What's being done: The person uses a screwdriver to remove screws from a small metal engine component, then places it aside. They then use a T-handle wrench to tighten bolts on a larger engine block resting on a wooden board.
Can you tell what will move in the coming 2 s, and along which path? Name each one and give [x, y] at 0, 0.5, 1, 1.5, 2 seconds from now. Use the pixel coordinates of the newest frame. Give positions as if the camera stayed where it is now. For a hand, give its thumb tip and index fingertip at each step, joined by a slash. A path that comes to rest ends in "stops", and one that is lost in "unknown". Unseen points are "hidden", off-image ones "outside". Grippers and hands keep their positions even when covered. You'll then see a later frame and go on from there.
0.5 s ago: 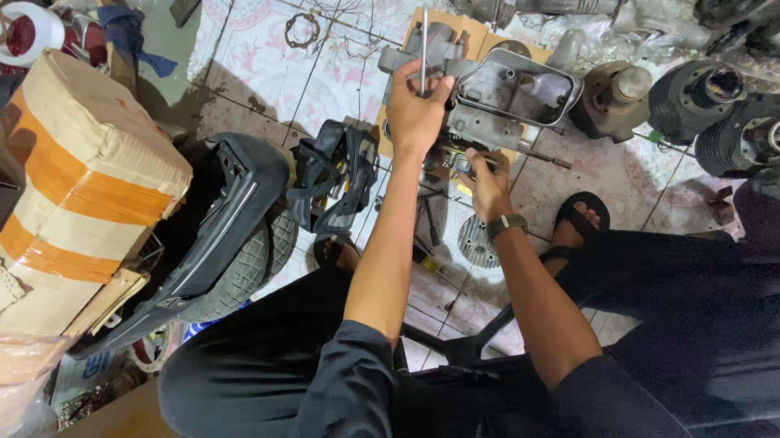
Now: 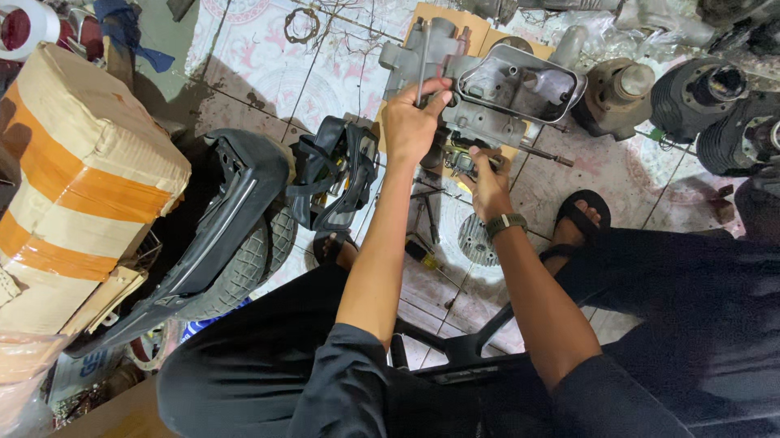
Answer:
metal rod-shaped hand tool: [422, 66] [431, 100] [423, 158] [429, 164] [356, 171]
small round metal engine component with wires: [464, 158] [465, 162] [464, 184] [446, 229] [445, 218]
left hand: [448, 100]/[449, 91] [449, 105]/[451, 105] [441, 153]/[435, 156] [438, 193]/[433, 186] [393, 207]/[388, 198]
right hand: [474, 153]/[489, 158] [477, 153]/[489, 158] [457, 199]/[478, 183] [452, 255]/[434, 221] [431, 208]/[448, 206]

